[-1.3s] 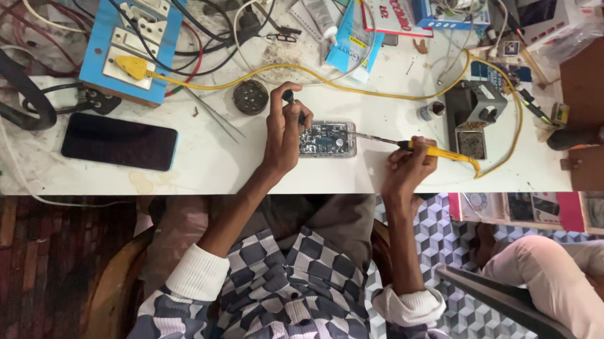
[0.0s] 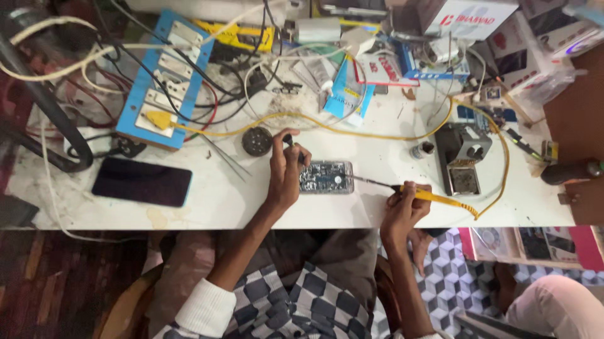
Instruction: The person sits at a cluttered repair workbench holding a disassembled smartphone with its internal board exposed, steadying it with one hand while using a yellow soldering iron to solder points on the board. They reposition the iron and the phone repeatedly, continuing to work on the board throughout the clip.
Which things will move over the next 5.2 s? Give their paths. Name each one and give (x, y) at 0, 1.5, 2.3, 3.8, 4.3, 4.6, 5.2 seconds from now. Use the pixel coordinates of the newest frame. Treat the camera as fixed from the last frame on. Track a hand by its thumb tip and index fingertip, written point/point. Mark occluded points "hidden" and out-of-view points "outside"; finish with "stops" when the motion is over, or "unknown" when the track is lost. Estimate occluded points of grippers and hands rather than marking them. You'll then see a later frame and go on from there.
yellow soldering iron: (422, 195) (402, 193) (400, 193) (408, 199) (409, 202) (407, 200) (402, 202)
right hand: (413, 183)/(408, 190) (392, 181)/(386, 186) (391, 182)/(385, 188) (399, 188)/(395, 194) (399, 189)/(397, 195) (396, 187)/(395, 194) (392, 187)/(389, 192)

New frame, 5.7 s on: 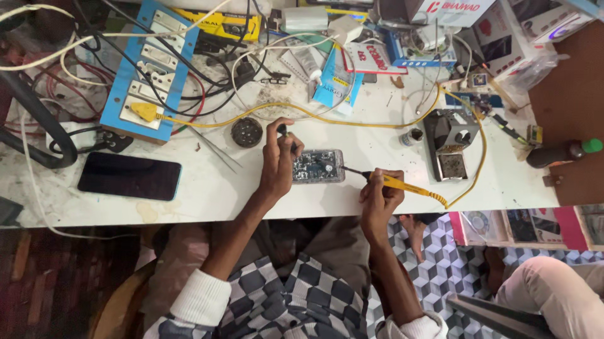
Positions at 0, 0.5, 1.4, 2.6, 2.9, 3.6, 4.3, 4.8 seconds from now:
yellow soldering iron: (392, 182) (421, 182) (414, 181) (391, 183) (390, 182) (391, 185) stops
small black screwdriver: (287, 137) (288, 139) (282, 138) (272, 141) (280, 140) (288, 142) (278, 138) (284, 133)
left hand: (289, 134)/(293, 121) (290, 137)/(294, 125) (285, 138)/(289, 126) (274, 138)/(279, 125) (281, 139)/(285, 124) (284, 139)/(294, 121) (278, 135)/(286, 117) (283, 132)/(289, 114)
right hand: (380, 171)/(380, 177) (415, 171)/(406, 177) (407, 170)/(400, 180) (383, 172)/(375, 175) (383, 173)/(374, 174) (380, 174)/(378, 182) (376, 173)/(371, 178) (375, 174)/(370, 179)

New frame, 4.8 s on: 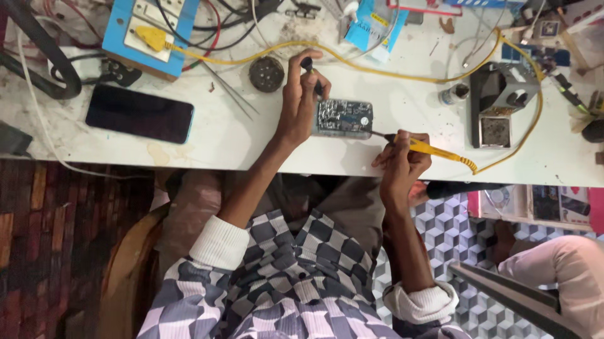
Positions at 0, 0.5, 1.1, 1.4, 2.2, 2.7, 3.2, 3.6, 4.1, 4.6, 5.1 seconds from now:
yellow soldering iron: (419, 146) (424, 149) (420, 149) (414, 147) (418, 144) (420, 141) (439, 136) (436, 149) (435, 153) (436, 153) (433, 147)
small black screwdriver: (312, 75) (316, 85) (314, 88) (311, 82) (311, 74) (310, 82) (307, 82) (320, 83) (317, 85) (313, 83) (312, 81)
left hand: (312, 73)/(320, 53) (318, 81)/(323, 62) (315, 83)/(322, 67) (313, 76)/(318, 63) (313, 66)/(318, 51) (311, 76)/(312, 62) (310, 77)/(313, 62) (321, 79)/(326, 64) (320, 83)/(326, 68) (314, 83)/(321, 67) (314, 82)/(318, 65)
right hand: (408, 132)/(401, 138) (415, 134)/(408, 141) (409, 136)/(406, 142) (401, 134)/(400, 141) (404, 131)/(400, 137) (409, 128)/(402, 135) (433, 123)/(421, 130) (429, 136)/(420, 143) (430, 143)/(422, 147) (428, 141)/(422, 147) (425, 135)/(419, 145)

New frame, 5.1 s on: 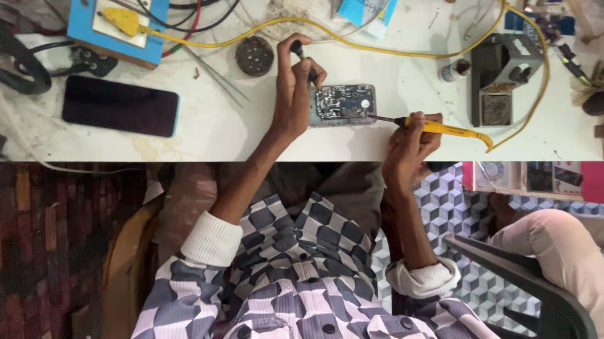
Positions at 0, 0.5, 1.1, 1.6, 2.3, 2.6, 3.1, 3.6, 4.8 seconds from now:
yellow soldering iron: (431, 126) (434, 126) (434, 126) (433, 121) (438, 126) (436, 125) (435, 127) (435, 132) (440, 113)
small black screwdriver: (304, 60) (306, 62) (307, 63) (308, 62) (312, 57) (325, 51) (324, 57) (324, 61) (317, 57)
left hand: (307, 62)/(311, 42) (307, 64)/(313, 45) (310, 64)/(314, 44) (310, 65)/(315, 43) (313, 56)/(319, 29) (326, 52)/(335, 26) (325, 58)/(334, 30) (323, 61)/(331, 37) (321, 54)/(325, 32)
right hand: (424, 114)/(417, 124) (428, 116)/(422, 121) (426, 115)/(420, 121) (426, 110)/(420, 120) (434, 112)/(424, 119) (430, 114)/(424, 118) (427, 114)/(420, 123) (428, 123)/(422, 128) (431, 98)/(422, 105)

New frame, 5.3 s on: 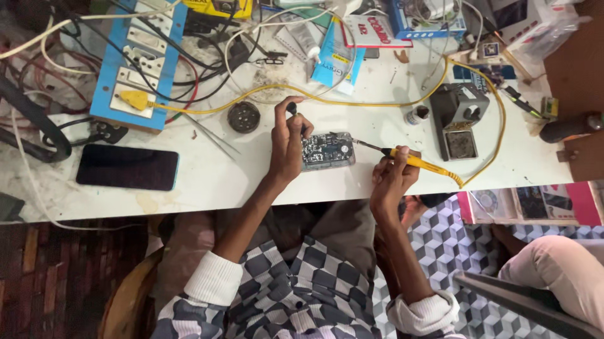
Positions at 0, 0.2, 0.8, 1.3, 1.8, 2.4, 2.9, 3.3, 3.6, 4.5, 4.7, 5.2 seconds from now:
right hand: (407, 149)/(396, 152) (408, 150)/(397, 153) (399, 150)/(393, 155) (398, 150)/(392, 155) (397, 149)/(392, 154) (403, 150)/(396, 157) (398, 154)/(394, 159) (393, 153)/(391, 159) (395, 153)/(391, 160) (394, 152)/(391, 159) (397, 154)/(394, 160) (392, 151)/(391, 160)

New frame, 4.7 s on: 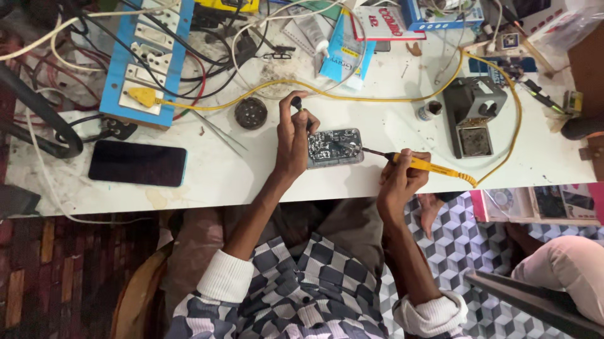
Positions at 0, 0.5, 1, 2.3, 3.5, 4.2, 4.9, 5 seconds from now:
small black screwdriver: (301, 112) (300, 112) (300, 110) (297, 112) (298, 112) (305, 117) (311, 103) (309, 107)
left hand: (305, 110)/(307, 93) (303, 108)/(306, 91) (302, 108)/(306, 90) (301, 111)/(303, 92) (301, 109)/(304, 95) (308, 112)/(310, 98) (313, 101)/(315, 86) (313, 107)/(314, 91)

